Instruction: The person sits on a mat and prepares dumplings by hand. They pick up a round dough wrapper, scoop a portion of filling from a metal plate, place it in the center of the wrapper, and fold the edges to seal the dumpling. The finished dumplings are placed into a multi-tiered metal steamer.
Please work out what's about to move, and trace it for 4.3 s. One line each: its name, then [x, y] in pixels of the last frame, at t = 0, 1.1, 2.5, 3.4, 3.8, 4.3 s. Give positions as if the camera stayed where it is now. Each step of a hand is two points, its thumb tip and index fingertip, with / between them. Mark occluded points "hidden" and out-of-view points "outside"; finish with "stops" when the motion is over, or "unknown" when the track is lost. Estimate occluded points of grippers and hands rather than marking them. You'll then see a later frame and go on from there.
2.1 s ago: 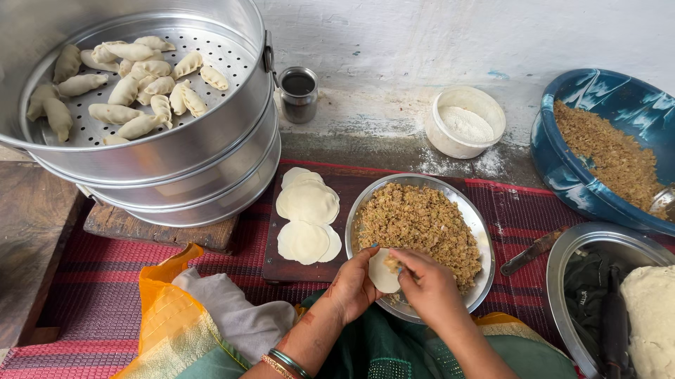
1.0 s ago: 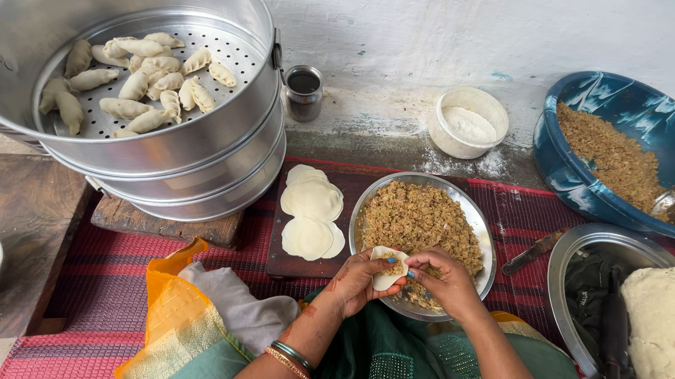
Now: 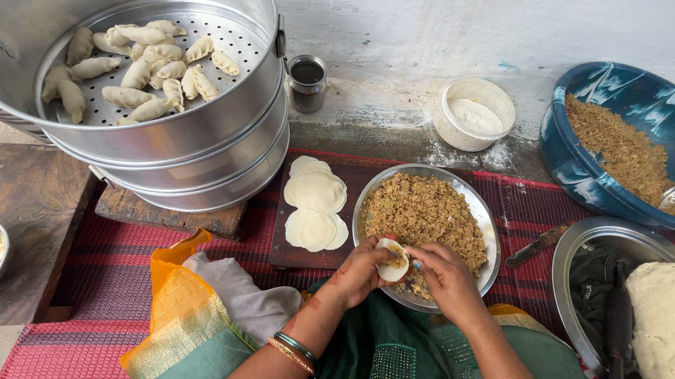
dough wrapper folded into dumpling: [391, 261] [392, 257] [400, 271] [404, 267] [411, 262] [411, 266]
left hand: [393, 253]/[397, 238] [381, 231]/[400, 232] [403, 267]/[414, 248] [406, 278]/[414, 242] [414, 280]/[408, 264] [414, 280]/[415, 262]
right hand: [417, 267]/[406, 248] [410, 272]/[407, 255] [411, 276]/[406, 265] [413, 270]/[411, 263] stops

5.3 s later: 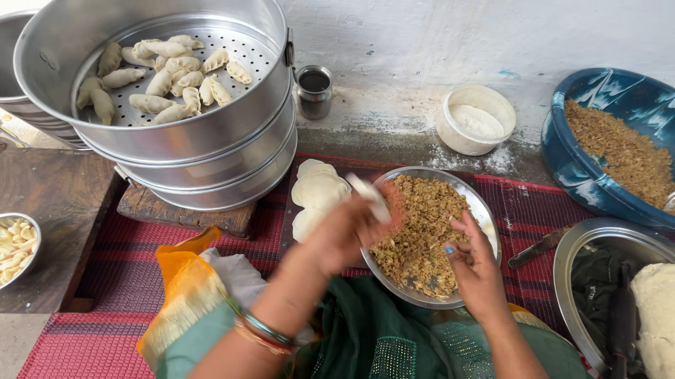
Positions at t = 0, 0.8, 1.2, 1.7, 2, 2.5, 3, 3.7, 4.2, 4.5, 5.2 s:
dough wrapper folded into dumpling: [369, 197] [136, 92] stops
dough wrapper folded into dumpling: hidden hidden hidden [326, 229] [329, 228] [355, 221] [382, 233] [399, 260] [400, 254] [401, 255] [401, 262]
left hand: [372, 197]/[380, 191] [314, 217]/[303, 217] [316, 217]/[305, 217] [316, 226]/[311, 223] [329, 230]/[310, 215] [355, 227]/[351, 220] [372, 225]/[380, 222] [390, 244]/[405, 247] [401, 249]/[404, 242] [398, 250]/[406, 243] [404, 262]/[410, 247]
right hand: [450, 254]/[465, 214] [456, 264]/[446, 255] [450, 267]/[441, 257] [447, 270]/[438, 260] [412, 290]/[399, 256] [415, 286]/[388, 267] [415, 274]/[404, 258] [409, 261]/[403, 249] [435, 265]/[441, 265] [423, 268]/[419, 255] [418, 267]/[416, 255]

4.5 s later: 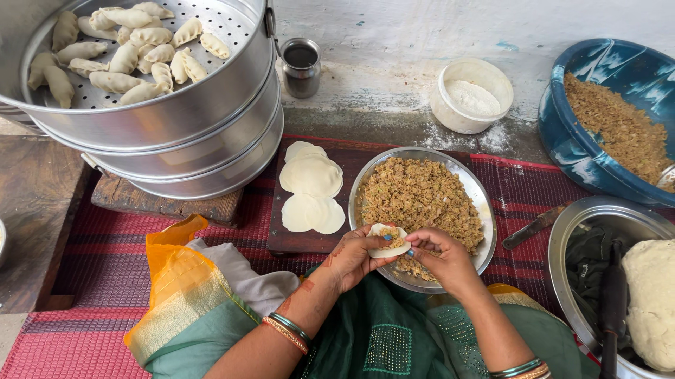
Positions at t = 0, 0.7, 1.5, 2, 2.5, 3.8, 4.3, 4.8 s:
dough wrapper folded into dumpling: [389, 241] [389, 248] [389, 245] [392, 256] [395, 248] [401, 259] [402, 256] [406, 252]
left hand: [386, 236]/[394, 228] [393, 248]/[398, 232] [382, 229]/[394, 223] [390, 227]/[406, 233] [381, 220]/[402, 226] [396, 255]/[409, 238] [389, 264]/[406, 232] [407, 269]/[400, 254]
right hand: [412, 253]/[408, 240] [407, 253]/[405, 240] [415, 253]/[405, 239] [412, 261]/[410, 253] [413, 257]/[411, 248] [409, 263]/[401, 253] [402, 266]/[400, 249] [412, 257]/[412, 246]

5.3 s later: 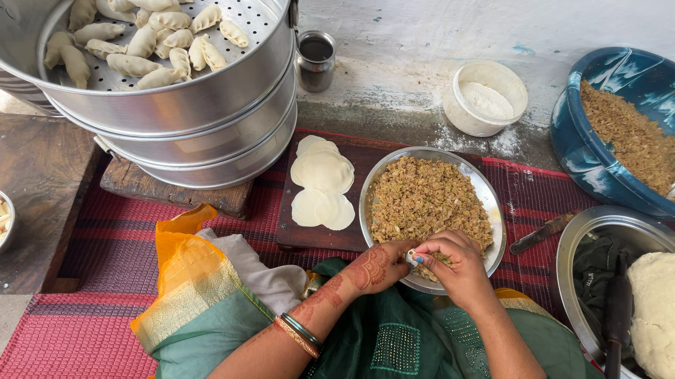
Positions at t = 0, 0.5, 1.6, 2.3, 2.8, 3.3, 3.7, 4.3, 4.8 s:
dough wrapper folded into dumpling: hidden hidden hidden hidden hidden [329, 199] [364, 205] [391, 241] [400, 251]
left hand: [410, 269]/[417, 250] [415, 270]/[408, 252] [257, 33]/[294, 32] [323, 199]/[313, 193] [324, 202]/[315, 196] [333, 209]/[326, 201] [357, 196]/[360, 195] [384, 223]/[395, 225] [393, 230]/[409, 230]
right hand: [416, 258]/[419, 252] [418, 254]/[420, 248] [447, 241]/[436, 234] [451, 252]/[440, 246] [446, 253]/[438, 248] [421, 275]/[442, 217] [420, 271]/[422, 229] [428, 249]/[425, 231] [408, 249]/[406, 238]

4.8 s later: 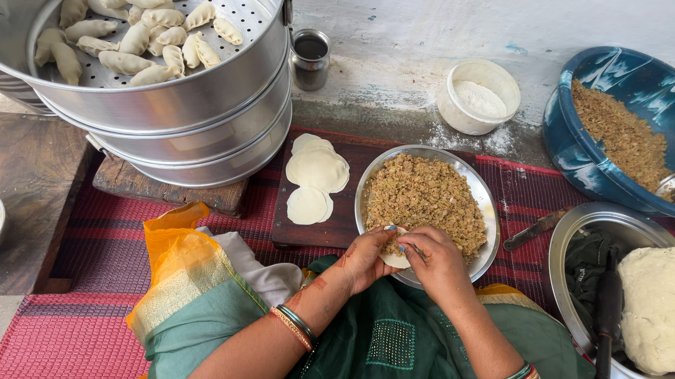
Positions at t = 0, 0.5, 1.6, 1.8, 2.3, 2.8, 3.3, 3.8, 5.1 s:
left hand: [389, 229]/[404, 229] [396, 235]/[408, 227] [394, 235]/[408, 228] [391, 233]/[406, 227] [402, 244]/[412, 232] [405, 251]/[411, 235] [394, 239]/[404, 225] [403, 252]/[411, 230] [405, 224]/[422, 236]
right hand: [404, 247]/[402, 237] [429, 257]/[427, 239] [426, 254]/[416, 242] [439, 249]/[433, 238] [427, 253]/[424, 241] [422, 255]/[418, 241] [424, 256]/[411, 238] [419, 259]/[425, 249] [424, 266]/[420, 258]

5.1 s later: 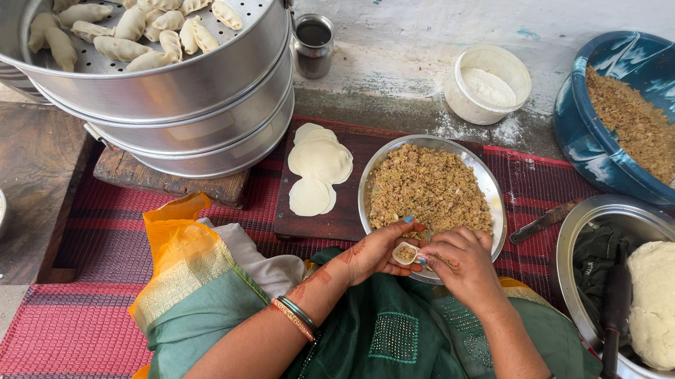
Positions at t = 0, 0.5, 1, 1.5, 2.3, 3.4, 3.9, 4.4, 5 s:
dough wrapper folded into dumpling: [405, 254] [406, 245] [407, 256] [404, 244] [403, 202] [401, 207] [390, 203] outside [158, 11]
left hand: [407, 218]/[425, 231] [400, 215]/[421, 221] [410, 220]/[426, 228] [395, 209]/[418, 220] [403, 213]/[399, 198] [397, 217]/[407, 197] [391, 214]/[394, 194] outside [289, 193]/[276, 184]
right hand: [426, 261]/[423, 253] [421, 254]/[420, 246] [420, 263]/[419, 252] [415, 249]/[414, 240] [412, 210]/[412, 202] [408, 214]/[411, 201] [425, 216]/[422, 189] [441, 224]/[433, 211] [440, 231]/[431, 221]

